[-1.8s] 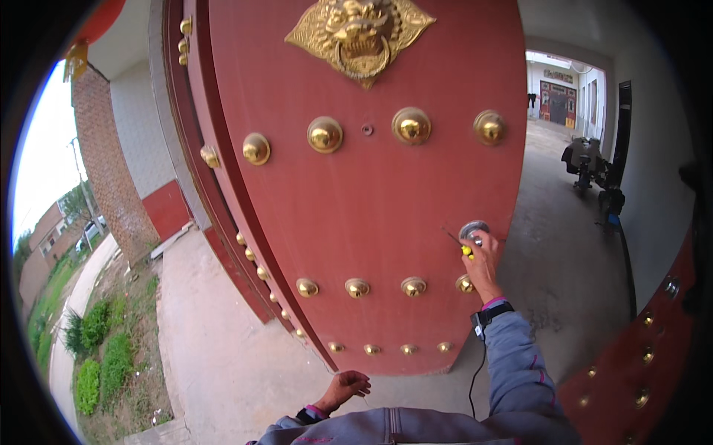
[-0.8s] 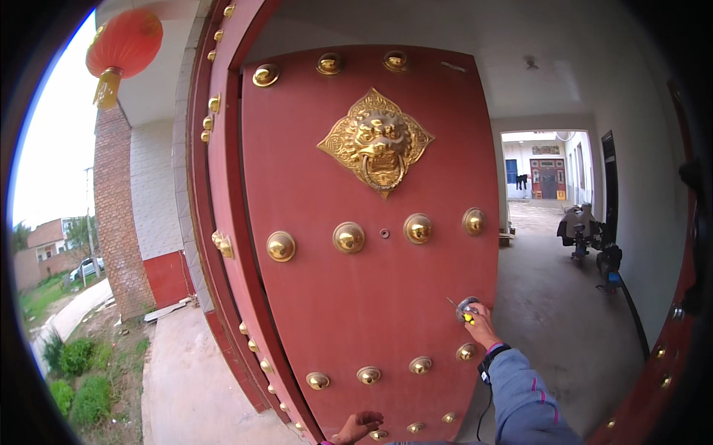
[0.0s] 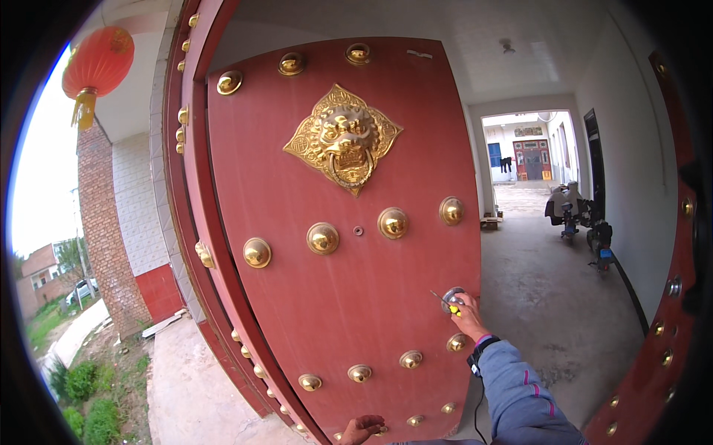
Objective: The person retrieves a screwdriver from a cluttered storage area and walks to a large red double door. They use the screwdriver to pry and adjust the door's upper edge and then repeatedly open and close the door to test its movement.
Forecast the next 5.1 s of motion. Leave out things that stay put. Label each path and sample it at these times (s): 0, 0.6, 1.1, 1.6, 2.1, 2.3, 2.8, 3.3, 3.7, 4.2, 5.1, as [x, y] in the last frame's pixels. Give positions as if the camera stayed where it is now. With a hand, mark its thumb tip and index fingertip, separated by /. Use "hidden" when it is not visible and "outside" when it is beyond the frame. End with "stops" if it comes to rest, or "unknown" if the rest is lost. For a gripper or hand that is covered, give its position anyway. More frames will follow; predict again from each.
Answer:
yellow and black screwdriver: [452, 308] [453, 309] [453, 309] [456, 314] [455, 310] [459, 313] [471, 269] [465, 284] [471, 292] [438, 294] [385, 178]
red door leaf with lion knocker: [356, 245] [358, 246] [357, 247] [355, 248] [359, 247] [368, 246] [366, 247] [392, 224] [388, 226] [328, 263] [326, 268]
left hand: [378, 428]/[382, 420] [379, 431]/[384, 424] [380, 429]/[383, 422] [404, 408]/[406, 400] [457, 376]/[450, 367] [460, 364]/[452, 358] [472, 347]/[457, 348] [487, 323]/[466, 326] [477, 333]/[470, 340] [471, 351]/[480, 359] [470, 347]/[479, 355]
right hand: [453, 317]/[450, 305] [453, 317]/[450, 305] [453, 317]/[450, 305] [455, 319]/[450, 307] [456, 318]/[447, 304] [459, 319]/[450, 305] [469, 272]/[460, 279] [473, 287]/[460, 289] [483, 294]/[472, 295] [448, 294]/[448, 301] [385, 180]/[379, 176]

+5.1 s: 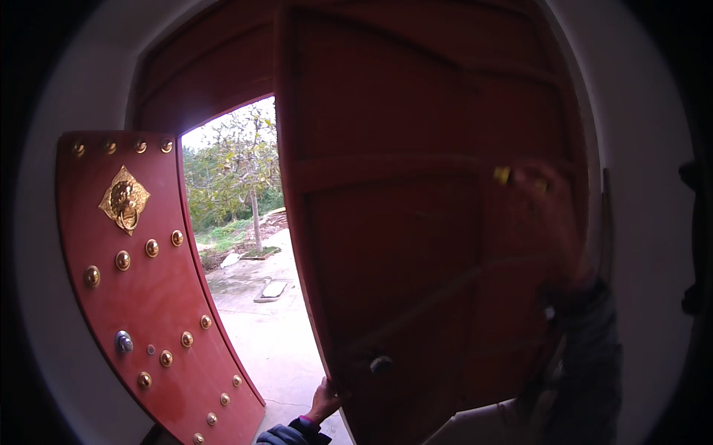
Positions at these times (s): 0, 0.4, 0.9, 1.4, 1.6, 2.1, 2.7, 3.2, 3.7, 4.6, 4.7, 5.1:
yellow and black screwdriver: [502, 175] [378, 33] [342, 24] [341, 16] [345, 9] [337, 14] [343, 19] [378, 223] [272, 386] [242, 302] [248, 300] [279, 288]
red door leaf with lion knocker: [429, 234] [419, 224] [402, 214] [394, 216] [395, 211] [396, 209] [401, 210] [417, 227] [411, 252] [547, 314] stops
left hand: [350, 394]/[337, 381] [353, 395]/[338, 385] [346, 399]/[338, 384] [348, 396]/[339, 378] [348, 393]/[339, 375] [347, 390]/[337, 375] [349, 390]/[336, 377] [351, 396]/[340, 385] [342, 396]/[346, 385] [250, 355]/[252, 356] [253, 344]/[257, 344] [281, 288]/[289, 292]
right hand: [522, 179]/[517, 169] [381, 30]/[386, 29] [343, 19]/[348, 17] [348, 15]/[344, 12] [343, 7]/[349, 2] [338, 6]/[345, 1] [345, 10]/[354, 8] [378, 195]/[381, 177] [281, 402]/[284, 387] [242, 312]/[242, 307] [249, 309]/[249, 303] [281, 298]/[276, 293]

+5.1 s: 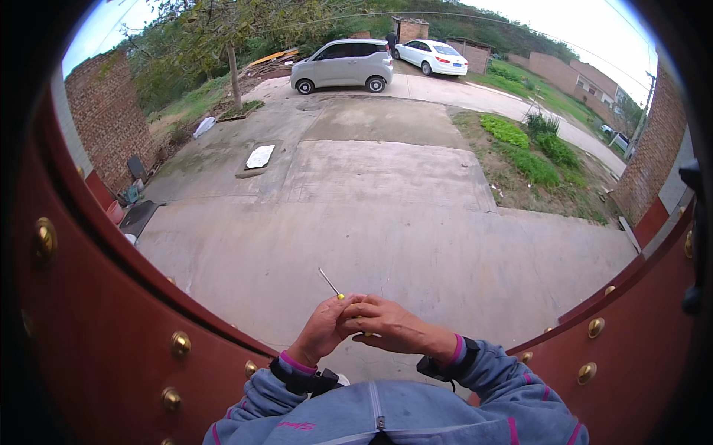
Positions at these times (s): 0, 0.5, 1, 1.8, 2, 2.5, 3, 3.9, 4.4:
yellow and black screwdriver: [340, 296] [299, 184] [256, 176] [177, 193] [170, 193] [150, 194] [127, 199] [111, 205] [96, 213]
left hand: [342, 290]/[364, 297] [308, 182]/[306, 188] [267, 178]/[262, 178] [183, 190]/[182, 190] [176, 191]/[175, 191] [155, 192]/[154, 192] [131, 196]/[131, 196] [115, 201]/[115, 202] [98, 210]/[98, 211]
right hand: [356, 336]/[345, 329] [346, 192]/[339, 185] [301, 133]/[296, 131] [191, 129]/[190, 130] [182, 129]/[181, 130] unknown

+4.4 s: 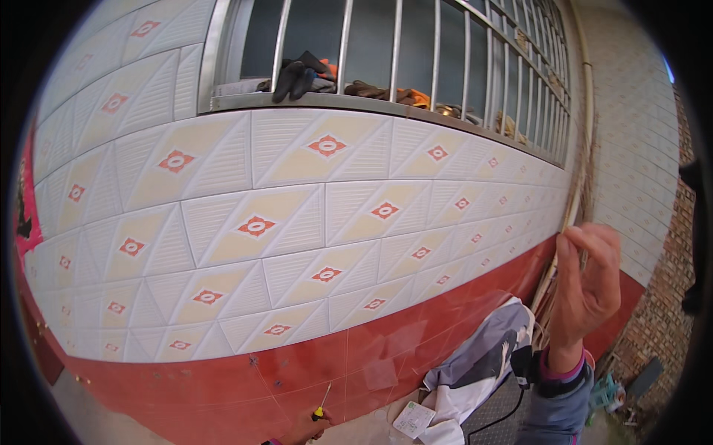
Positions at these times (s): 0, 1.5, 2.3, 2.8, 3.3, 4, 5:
yellow and black screwdriver: [320, 411] [291, 402] [318, 391] [242, 428] hidden hidden hidden
brass dome door stud cap: [448, 111] [442, 109] [461, 109] [268, 328] outside hidden hidden
left hand: [329, 423]/[330, 420] [309, 411]/[306, 412] [334, 392]/[333, 394] [256, 423]/[257, 420] outside unknown
right hand: [561, 242]/[572, 233] [443, 105]/[442, 99] [477, 122]/[473, 118] [294, 314]/[288, 317] outside unknown

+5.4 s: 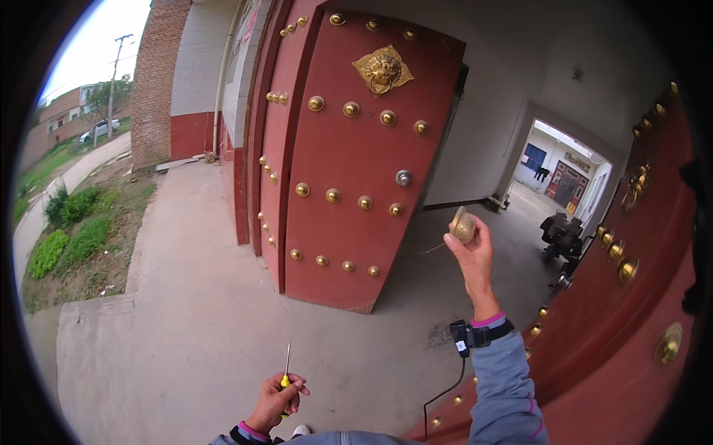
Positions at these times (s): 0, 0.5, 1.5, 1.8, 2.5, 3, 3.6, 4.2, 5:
yellow and black screwdriver: [285, 379] [324, 258] [361, 164] [362, 148] [361, 147] [360, 144] [370, 145] [381, 124] [366, 135]
red door leaf with lion knocker: [359, 154] [359, 154] [359, 154] [359, 154] [364, 126] [358, 128] [355, 126] [369, 118] [369, 118]
brass dome door stud cap: [463, 227] [489, 132] [416, 116] [376, 144] [375, 147] [373, 144] [382, 144] [392, 119] [457, 51]
left hand: [300, 383]/[305, 385] [332, 260]/[334, 263] [368, 166]/[370, 166] [369, 150]/[371, 147] [370, 150]/[368, 148] [369, 147]/[366, 144] [379, 147]/[375, 144] [391, 124]/[388, 122] [374, 136]/[374, 135]
right hand: [449, 236]/[467, 215] [483, 134]/[489, 129] [417, 119]/[417, 112] [381, 151]/[372, 137] [443, 67]/[448, 58] [450, 53]/[456, 47] [450, 52]/[456, 46] [400, 134]/[392, 111] [447, 53]/[463, 46]

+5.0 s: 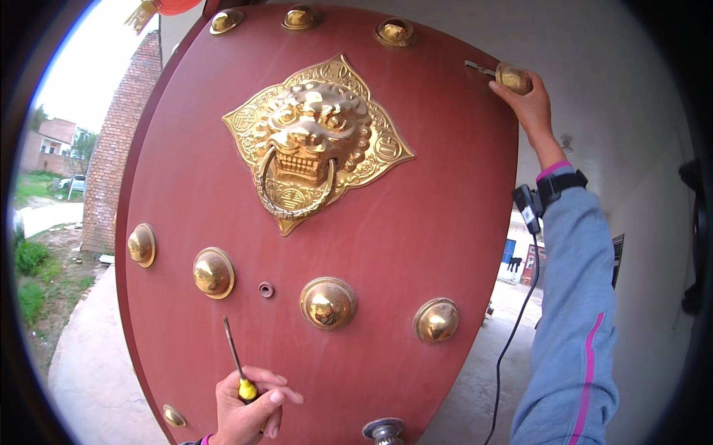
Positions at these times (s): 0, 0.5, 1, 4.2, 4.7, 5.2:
yellow and black screwdriver: [246, 387] [247, 393] [252, 396] [243, 401] [273, 404] [470, 399]
brass dome door stud cap: [513, 79] [483, 65] [482, 68] [482, 68] [480, 72] hidden
left hand: [276, 390]/[275, 382] [279, 400]/[278, 391] [283, 401]/[282, 392] [272, 405]/[272, 399] [291, 400]/[306, 402] [473, 388]/[476, 400]
right hand: [492, 83]/[520, 70] [470, 73]/[488, 48] [475, 69]/[486, 47] [468, 71]/[505, 53] [525, 109]/[543, 106] [488, 410]/[478, 385]

